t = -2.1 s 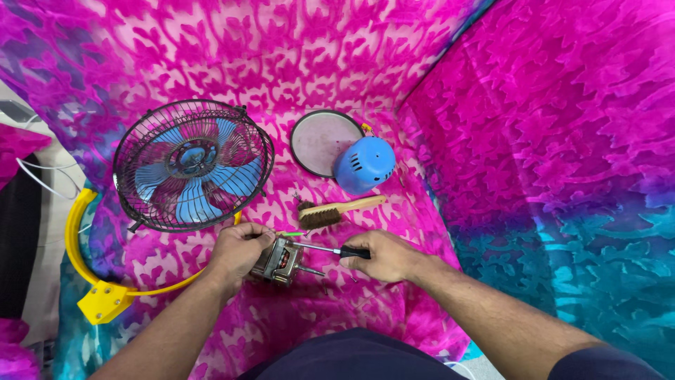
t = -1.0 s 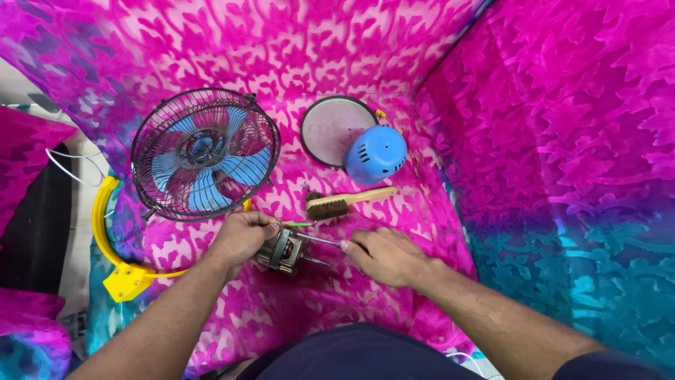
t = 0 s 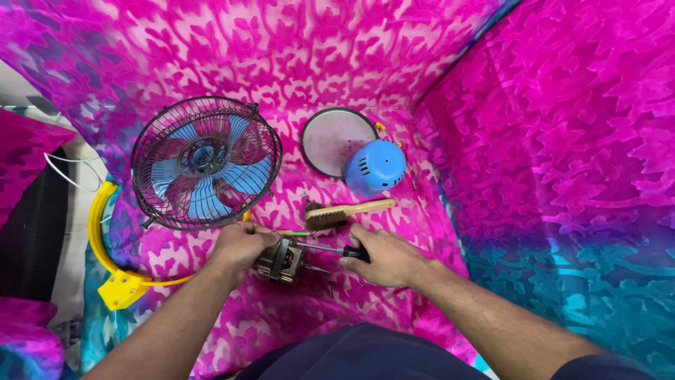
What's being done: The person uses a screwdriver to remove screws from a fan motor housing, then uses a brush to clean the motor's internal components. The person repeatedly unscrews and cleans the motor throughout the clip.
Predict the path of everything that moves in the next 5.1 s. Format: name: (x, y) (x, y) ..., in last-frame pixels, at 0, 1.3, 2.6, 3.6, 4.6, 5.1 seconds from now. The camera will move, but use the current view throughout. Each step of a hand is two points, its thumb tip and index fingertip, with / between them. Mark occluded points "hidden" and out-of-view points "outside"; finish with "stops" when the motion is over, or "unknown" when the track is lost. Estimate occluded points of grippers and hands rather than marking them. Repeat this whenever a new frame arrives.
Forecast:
right hand: (343, 264)/(359, 246) (340, 259)/(352, 237) (344, 254)/(348, 245) (345, 260)/(349, 252) (344, 262)/(355, 272) (346, 264)/(356, 275)

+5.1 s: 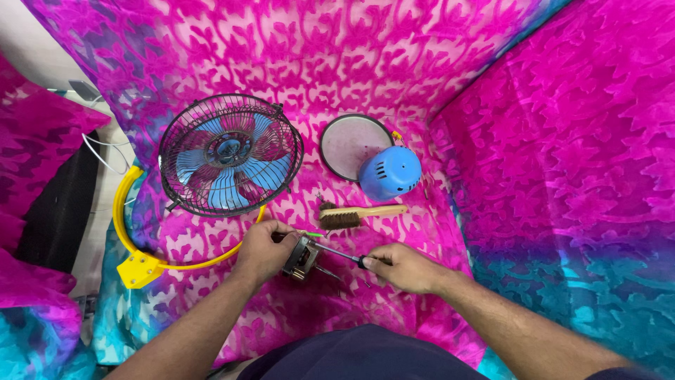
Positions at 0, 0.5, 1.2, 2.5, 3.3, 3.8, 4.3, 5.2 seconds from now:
left hand: (299, 234)/(297, 237) (315, 264)/(292, 238) (315, 263)/(294, 242) (314, 261)/(296, 233) (309, 271)/(297, 231) stops
right hand: (365, 266)/(373, 279) (365, 268)/(370, 280) (366, 275)/(377, 266) (361, 281)/(374, 275) (361, 279)/(364, 283) (364, 275)/(363, 287) (366, 276)/(368, 291) (366, 278)/(375, 283)

